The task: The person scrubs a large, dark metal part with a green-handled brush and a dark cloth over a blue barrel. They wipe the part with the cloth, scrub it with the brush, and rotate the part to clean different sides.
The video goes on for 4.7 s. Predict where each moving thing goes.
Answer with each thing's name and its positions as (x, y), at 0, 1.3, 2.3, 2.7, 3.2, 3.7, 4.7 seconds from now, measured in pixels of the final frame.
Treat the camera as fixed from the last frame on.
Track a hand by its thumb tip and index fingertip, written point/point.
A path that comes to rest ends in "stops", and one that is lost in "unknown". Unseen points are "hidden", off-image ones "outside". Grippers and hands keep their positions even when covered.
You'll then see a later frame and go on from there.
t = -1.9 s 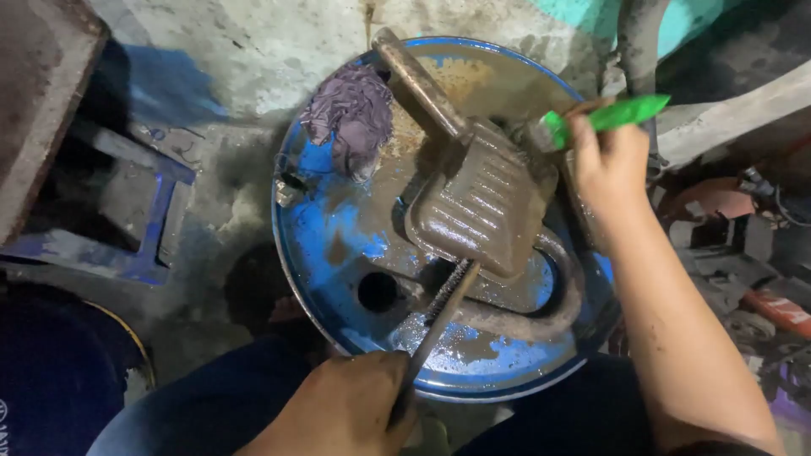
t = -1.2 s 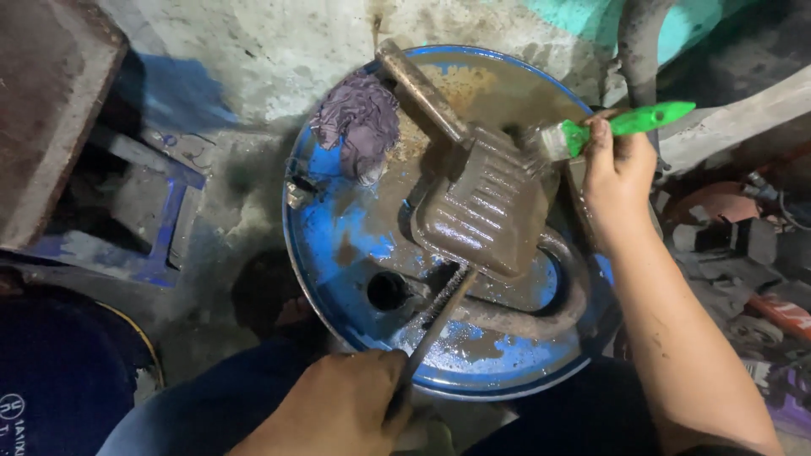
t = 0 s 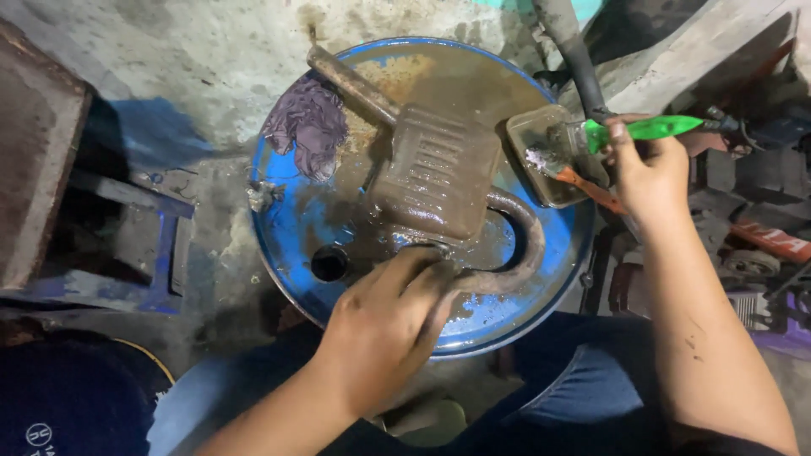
green-handled paintbrush: (627, 129) (537, 188) stops
wooden wire brush: (437, 272) (465, 213) (461, 207) (464, 210) stops
dark purple cloth: (307, 124) (307, 124) (314, 102) (276, 38) (269, 35) (304, 110) (318, 127)
left hand: (450, 295)/(452, 275) (399, 144)/(390, 115) (296, 99)/(294, 87) (248, 24)/(236, 18) outside (287, 95)/(275, 80) (317, 137)/(304, 106)
right hand: (618, 124)/(609, 125) (489, 185)/(494, 164) (492, 180)/(492, 157) (494, 184)/(494, 160) (495, 184)/(495, 161) (498, 183)/(497, 159) (497, 183)/(502, 161)

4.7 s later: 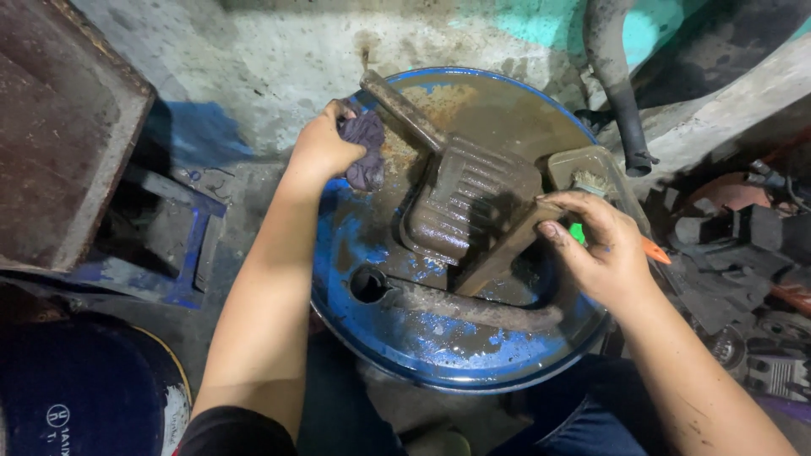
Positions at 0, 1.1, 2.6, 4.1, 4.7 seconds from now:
dark purple cloth: (362, 147) (363, 106) (304, 131) (257, 126) (236, 125)
left hand: (361, 157)/(352, 126) (346, 100)/(338, 73) (295, 117)/(284, 94) (231, 96)/(211, 75) (209, 96)/(188, 75)

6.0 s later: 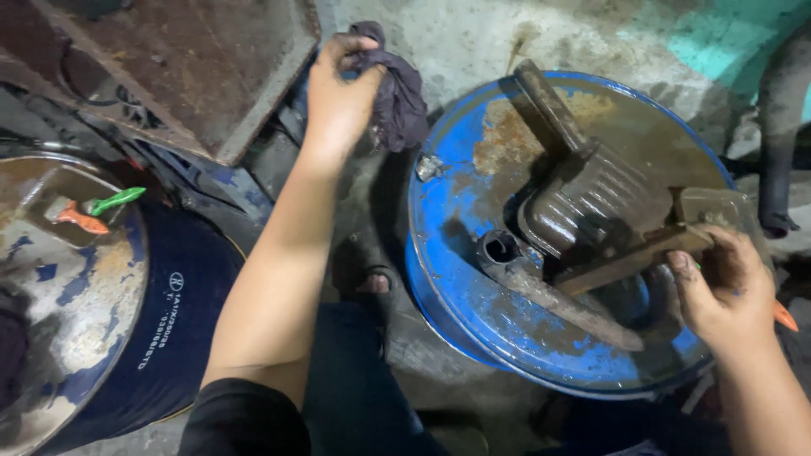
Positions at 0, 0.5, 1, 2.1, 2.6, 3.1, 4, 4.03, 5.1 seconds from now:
wooden wire brush: (631, 261) (629, 259) (628, 260) (598, 255) (499, 176) (386, 112) (184, 27) (187, 30) (342, 32)
dark purple cloth: (395, 95) (397, 100) (394, 101) (371, 122) (377, 143) (380, 147) (242, 103) (245, 105) (247, 124)
left hand: (377, 71)/(374, 49) (378, 71)/(378, 53) (382, 71)/(387, 58) (356, 99)/(359, 86) (369, 129)/(371, 108) (357, 119)/(348, 95) (153, 64)/(147, 72) (154, 65)/(150, 77) (200, 77)/(175, 48)
right hand: (679, 256)/(698, 233) (676, 254)/(691, 229) (677, 254)/(692, 229) (628, 250)/(635, 221) (496, 183)/(488, 156) (367, 129)/(370, 100) (171, 38)/(184, 35) (174, 42)/(185, 35) outside

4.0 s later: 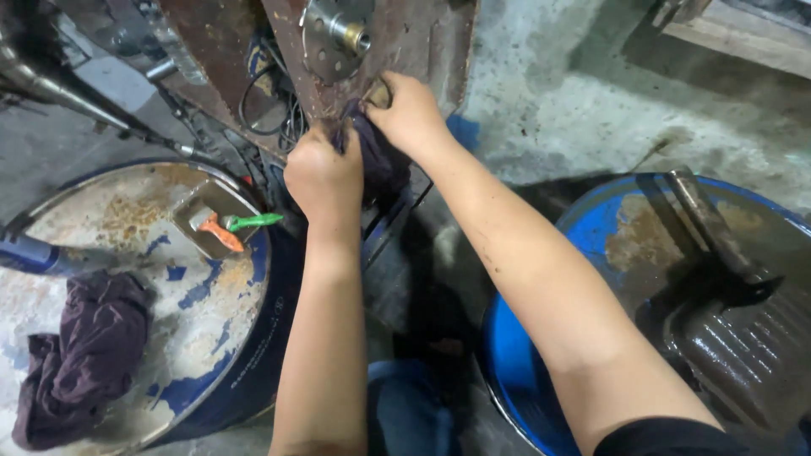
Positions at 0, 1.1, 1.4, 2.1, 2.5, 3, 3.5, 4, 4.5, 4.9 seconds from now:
dark metal muffler with pipes: (741, 348) (741, 348) (741, 348) (793, 337) (784, 338) (764, 336) stops
wooden wire brush: (378, 95) (573, 142) outside outside (773, 381) (783, 388) (769, 423) (758, 425) (747, 420) (720, 399)
dark purple cloth: (376, 152) (396, 178) (478, 202) stops
left hand: (348, 123)/(336, 130) (395, 145)/(382, 117) (704, 265)/(698, 250) (737, 398)/(739, 384) (750, 414)/(732, 401) (729, 399)/(698, 396) (731, 394)/(694, 395) (730, 398)/(705, 387) (732, 392)/(704, 386) (737, 400)/(710, 391)
right hand: (365, 104)/(374, 99) (530, 85)/(546, 80) outside outside outside outside outside outside outside (782, 435)/outside

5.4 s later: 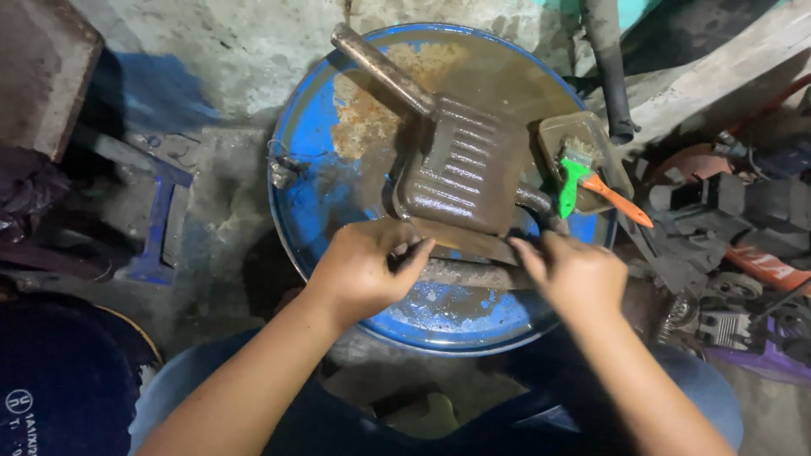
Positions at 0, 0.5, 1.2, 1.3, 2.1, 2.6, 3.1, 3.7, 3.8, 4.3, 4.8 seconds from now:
dark metal muffler with pipes: (464, 165) (459, 165) (467, 162) (470, 164) (483, 167) (480, 170) (468, 169) (451, 170) (451, 170) (464, 169) (445, 169)
wooden wire brush: (475, 243) (505, 253) (501, 251) (466, 240) (558, 251) (551, 253) (495, 243) (485, 250) (484, 252) (450, 249) (422, 235)
left hand: (431, 246)/(417, 251) (433, 244)/(415, 246) (430, 244)/(418, 261) (425, 243)/(413, 255) (412, 246)/(406, 236) (421, 248)/(409, 243) (435, 249)/(424, 260) (436, 259)/(422, 274) (437, 261)/(425, 258) (442, 256)/(427, 258) (448, 273)/(435, 269)
right hand: (515, 247)/(548, 256) (555, 259)/(584, 268) (550, 254)/(572, 237) (512, 237)/(551, 254) (616, 234)/(639, 248) (608, 237)/(634, 255) (553, 225)/(570, 237) (529, 258)/(563, 262) (514, 280)/(553, 266) (488, 274)/(515, 271) (482, 280)/(472, 256)

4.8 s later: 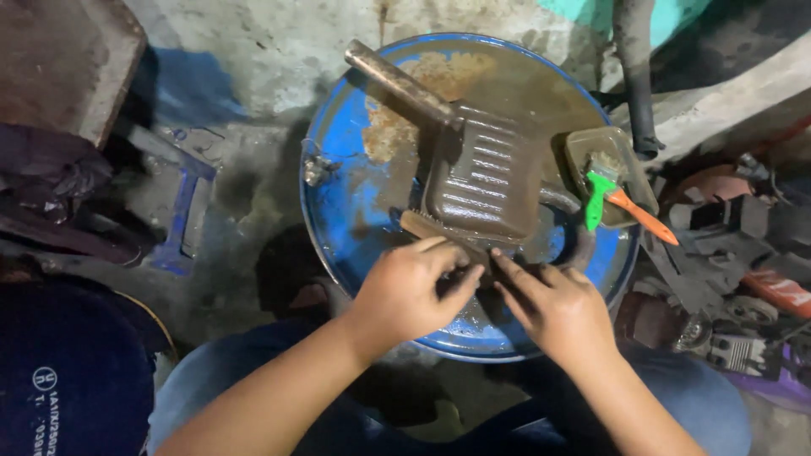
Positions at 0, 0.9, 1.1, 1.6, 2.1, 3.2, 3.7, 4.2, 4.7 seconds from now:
dark metal muffler with pipes: (488, 174) (457, 205) (449, 199) (450, 196) (459, 202) (460, 197) (462, 199) (459, 199) (457, 189)
wooden wire brush: (450, 238) (449, 173) (425, 150) (434, 153) (436, 179) (433, 186) (434, 184) (434, 182) (432, 207)
left hand: (480, 276)/(466, 271) (484, 296)/(478, 288) (485, 296)/(480, 284) (480, 299)/(475, 292) (481, 302)/(476, 294) (473, 303)/(470, 301) stops
right hand: (506, 286)/(498, 262) (475, 196)/(523, 191) (450, 166)/(489, 165) (457, 174)/(495, 167) (461, 194)/(495, 186) (451, 192)/(482, 177) (460, 193)/(453, 182) (456, 195)/(474, 181) (464, 199)/(457, 182)

